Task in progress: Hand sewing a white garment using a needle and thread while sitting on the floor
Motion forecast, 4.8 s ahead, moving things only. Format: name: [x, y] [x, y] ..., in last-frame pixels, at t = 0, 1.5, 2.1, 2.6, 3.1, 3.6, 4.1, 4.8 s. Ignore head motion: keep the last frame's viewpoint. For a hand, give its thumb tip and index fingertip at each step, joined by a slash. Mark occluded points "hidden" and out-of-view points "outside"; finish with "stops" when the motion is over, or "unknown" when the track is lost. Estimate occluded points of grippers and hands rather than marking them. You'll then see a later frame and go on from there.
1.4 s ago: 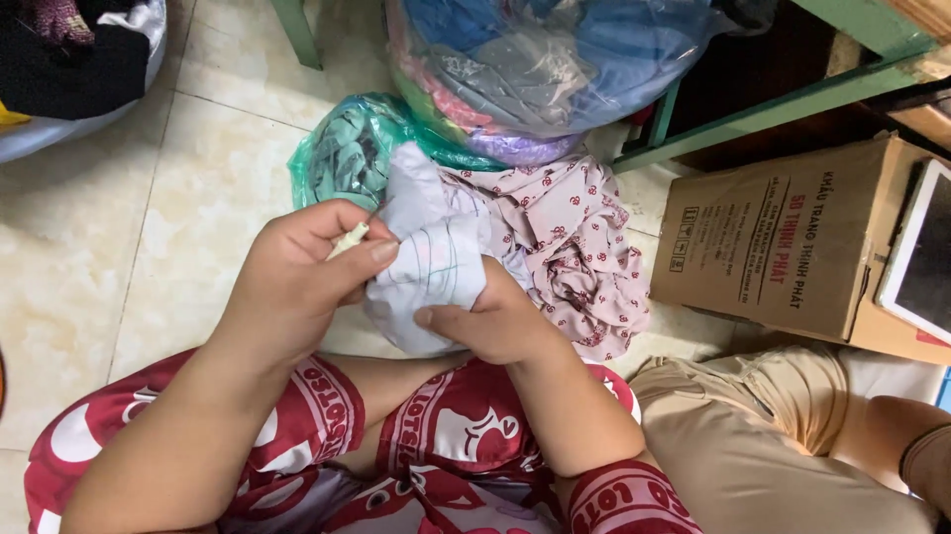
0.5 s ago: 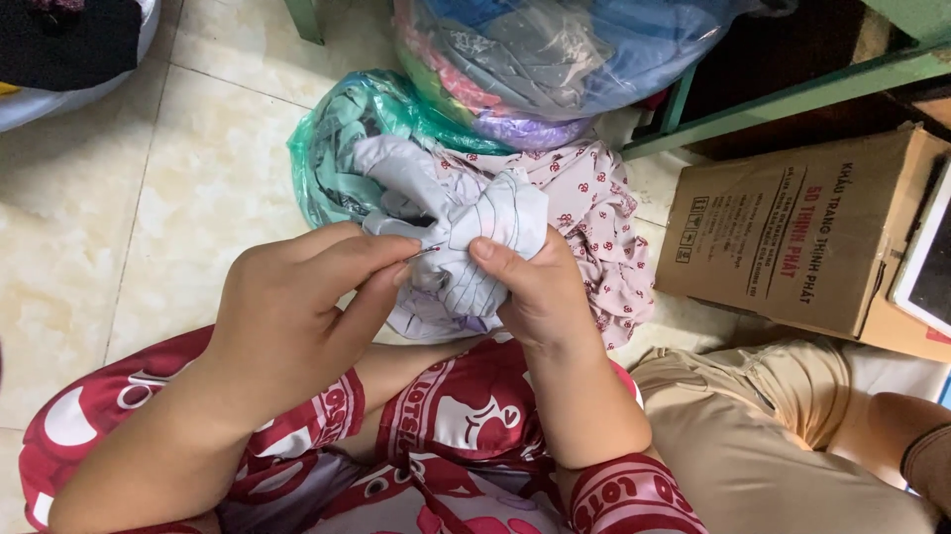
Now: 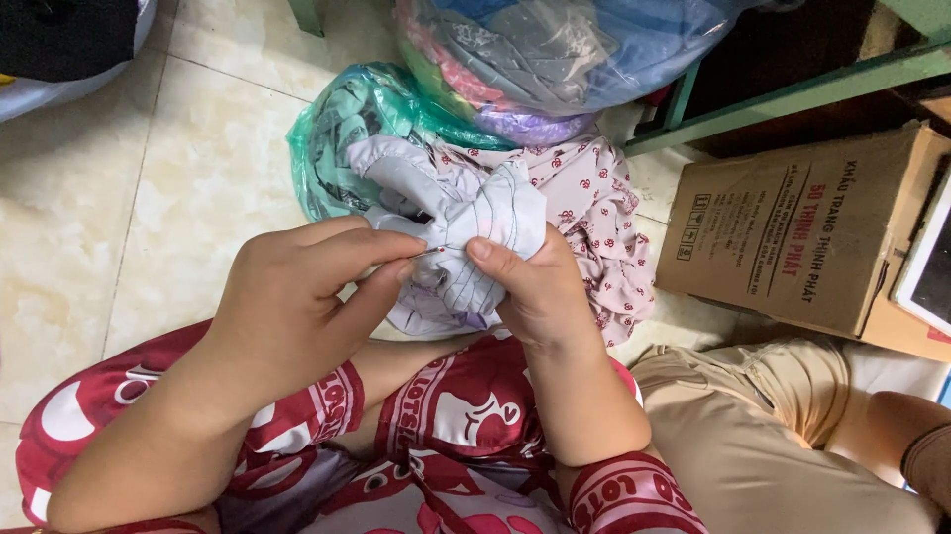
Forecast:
cream-handled seam ripper: [407, 258] [399, 257] [359, 287] [371, 264] [378, 260] [361, 276] [373, 254] [363, 269]
left hand: [399, 278]/[420, 252] [393, 272]/[411, 245] [398, 288]/[425, 260] [396, 275]/[416, 248] [393, 272]/[408, 242] [395, 283]/[420, 261] [391, 262]/[406, 235] [395, 278]/[413, 249]

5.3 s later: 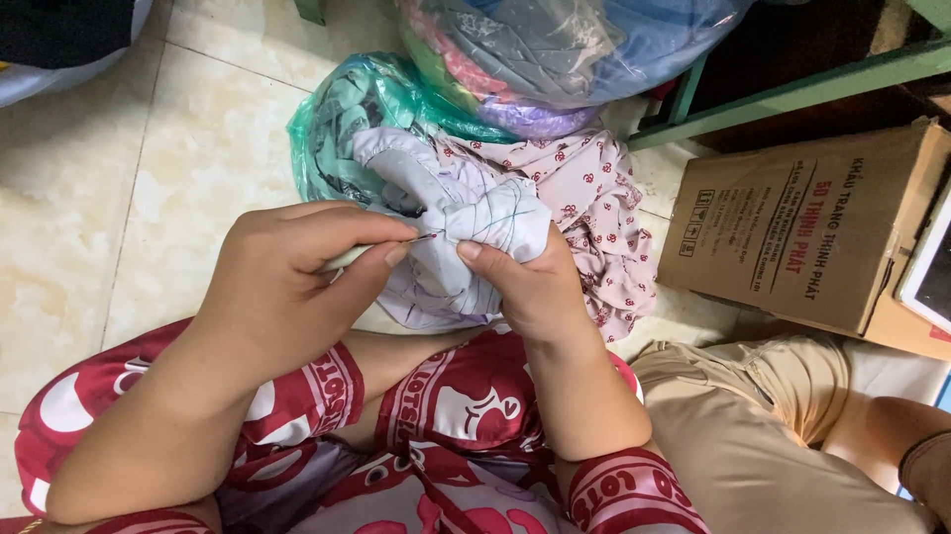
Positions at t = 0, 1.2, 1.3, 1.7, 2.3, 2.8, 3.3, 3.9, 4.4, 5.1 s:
cream-handled seam ripper: [366, 252] [363, 250] [363, 251] [352, 247] [365, 249] [361, 252] [378, 234] [396, 216] [415, 254] [424, 251]
left hand: [394, 260]/[409, 233] [394, 259]/[412, 230] [395, 261]/[417, 232] [388, 257]/[405, 234] [394, 259]/[412, 230] [398, 259]/[419, 234] [417, 304]/[441, 283] [418, 226]/[419, 237] [411, 273]/[425, 238] [407, 267]/[419, 246]
right hand: [471, 255]/[465, 224] [470, 256]/[467, 220] [471, 257]/[467, 219] [474, 251]/[471, 216] [475, 254]/[476, 212] [466, 260]/[466, 216] [452, 258]/[451, 213] [434, 268]/[445, 244] [486, 246]/[480, 208] [489, 240]/[483, 199]

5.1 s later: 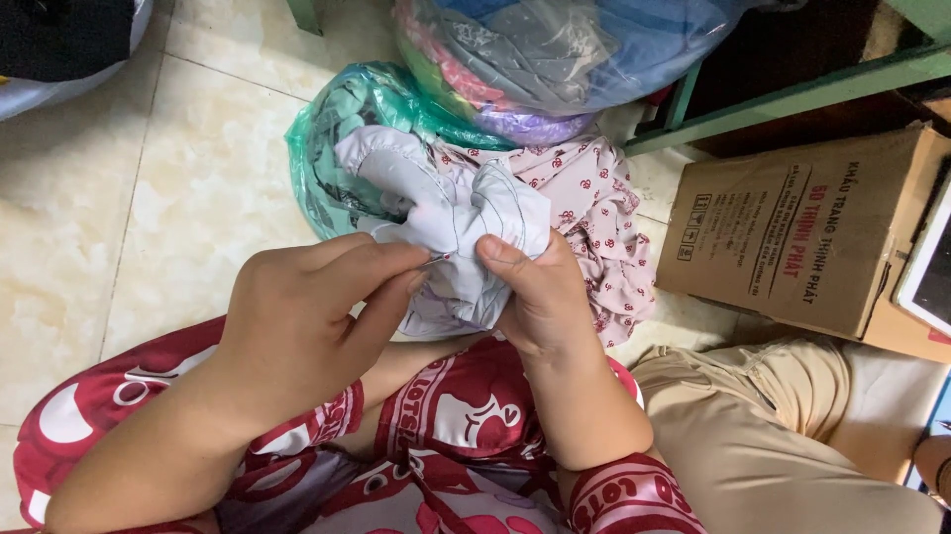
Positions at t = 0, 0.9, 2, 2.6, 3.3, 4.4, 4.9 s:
cream-handled seam ripper: [425, 264] [424, 270] [409, 264] [369, 263] hidden [428, 256] [421, 251]
left hand: [408, 280]/[420, 259] [404, 294]/[423, 268] [403, 283]/[415, 255] [395, 285]/[420, 263] [425, 225]/[435, 206] [414, 275]/[431, 245] [412, 268]/[428, 241]
right hand: [488, 251]/[482, 209] [484, 254]/[478, 210] [478, 256]/[484, 207] [470, 258]/[473, 207] [453, 244]/[448, 235] [494, 242]/[501, 214] [484, 246]/[490, 215]

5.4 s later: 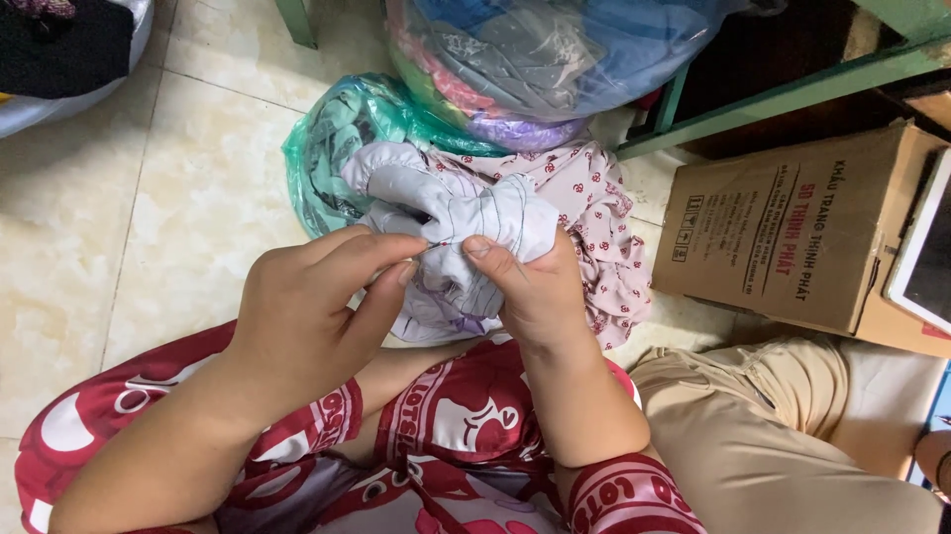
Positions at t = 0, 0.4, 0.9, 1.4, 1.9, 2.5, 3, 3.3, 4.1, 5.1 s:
white patterned garment: [461, 233] [461, 235] [459, 235] [458, 235] [454, 235] [449, 253] [460, 227] stops
cream-handled seam ripper: [410, 258] [410, 259] [408, 254] [407, 255] hidden hidden [416, 262] [416, 263] [368, 288] [427, 360]
left hand: [403, 275]/[418, 248] [403, 275]/[418, 248] [402, 273]/[416, 243] [403, 274]/[417, 245] [396, 303]/[416, 285] [392, 231]/[411, 211] [406, 283]/[423, 250] [404, 283]/[423, 250] [408, 296]/[430, 265] [420, 360]/[443, 350]
right hand: [476, 251]/[479, 225] [476, 251]/[479, 228] [473, 249]/[480, 225] [472, 249]/[480, 227] [473, 246]/[478, 212] [450, 256]/[436, 229] [479, 248]/[484, 204] stops

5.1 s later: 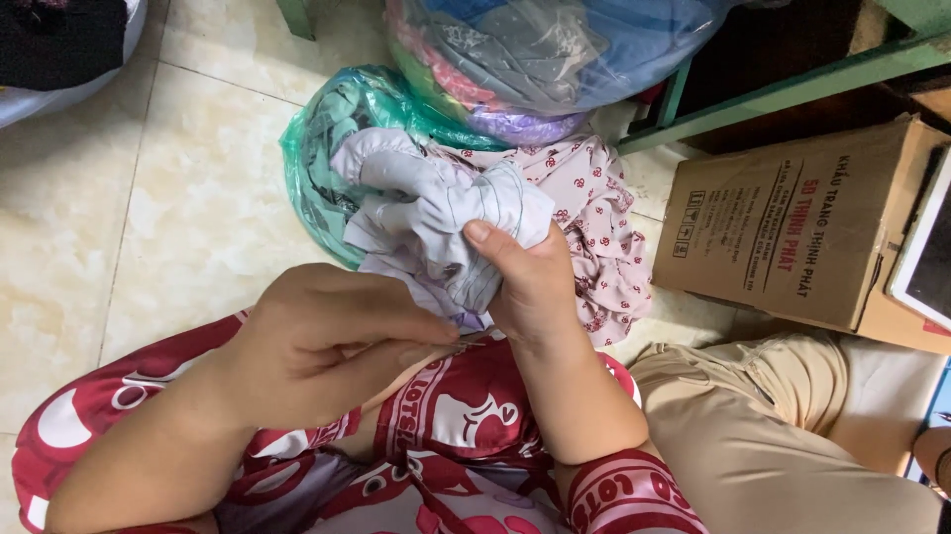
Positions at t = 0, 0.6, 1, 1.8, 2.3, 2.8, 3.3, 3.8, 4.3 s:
white patterned garment: [453, 220] [453, 223] [456, 224] [444, 228] [436, 236] [445, 231] [451, 218] stops
cream-handled seam ripper: [428, 353] [366, 268] [360, 269] [364, 226] [365, 204] [310, 195] [402, 238] [404, 238] [396, 237]
left hand: [421, 354]/[445, 344] [406, 270]/[424, 240] [396, 269]/[414, 239] [342, 352]/[373, 321] [393, 223]/[400, 208] [343, 188]/[357, 170] [402, 252]/[413, 226] [392, 251]/[411, 222] [390, 253]/[402, 223]
right hand: [476, 237]/[481, 198] [473, 248]/[481, 200] [479, 245]/[487, 199] [465, 252]/[467, 213] [439, 276]/[446, 217] [468, 238]/[474, 239] [487, 244]/[487, 212] [483, 247]/[487, 220] [479, 253]/[484, 219]

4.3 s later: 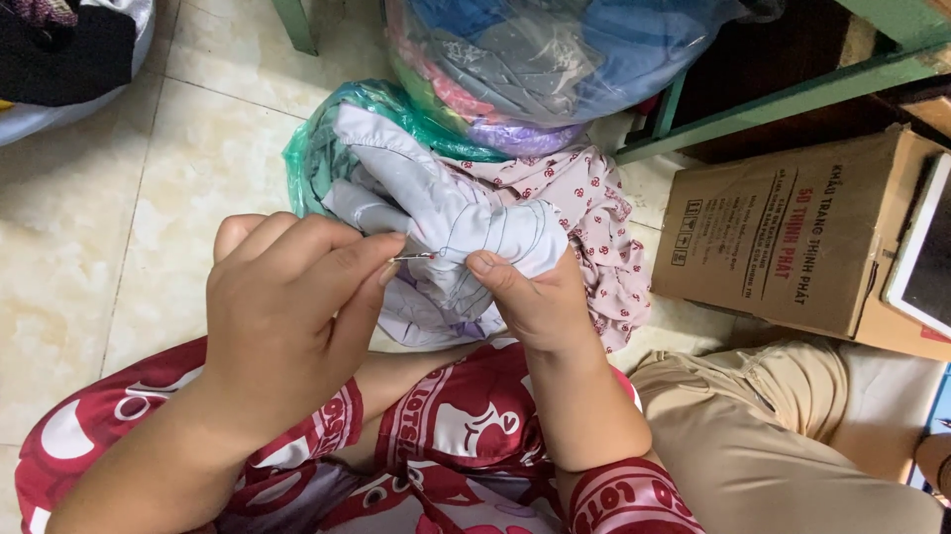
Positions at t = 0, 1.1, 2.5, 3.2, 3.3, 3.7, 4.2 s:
white patterned garment: [452, 230] [447, 231] [444, 230] [445, 229] [445, 230] [443, 224] [430, 254]
cream-handled seam ripper: [394, 258] [394, 252] hidden [387, 249] [392, 253] [369, 237] [347, 221]
left hand: [389, 273]/[400, 244] [388, 262]/[398, 237] [402, 275]/[416, 257] [386, 259]/[396, 237] [391, 264]/[401, 242] [419, 367]/[420, 345] [392, 244]/[399, 225]
right hand: [478, 269]/[482, 236] [472, 263]/[467, 235] [465, 260]/[466, 228] [470, 260]/[475, 226] [468, 264]/[477, 222] [472, 257]/[467, 227] [426, 309]/[426, 236]

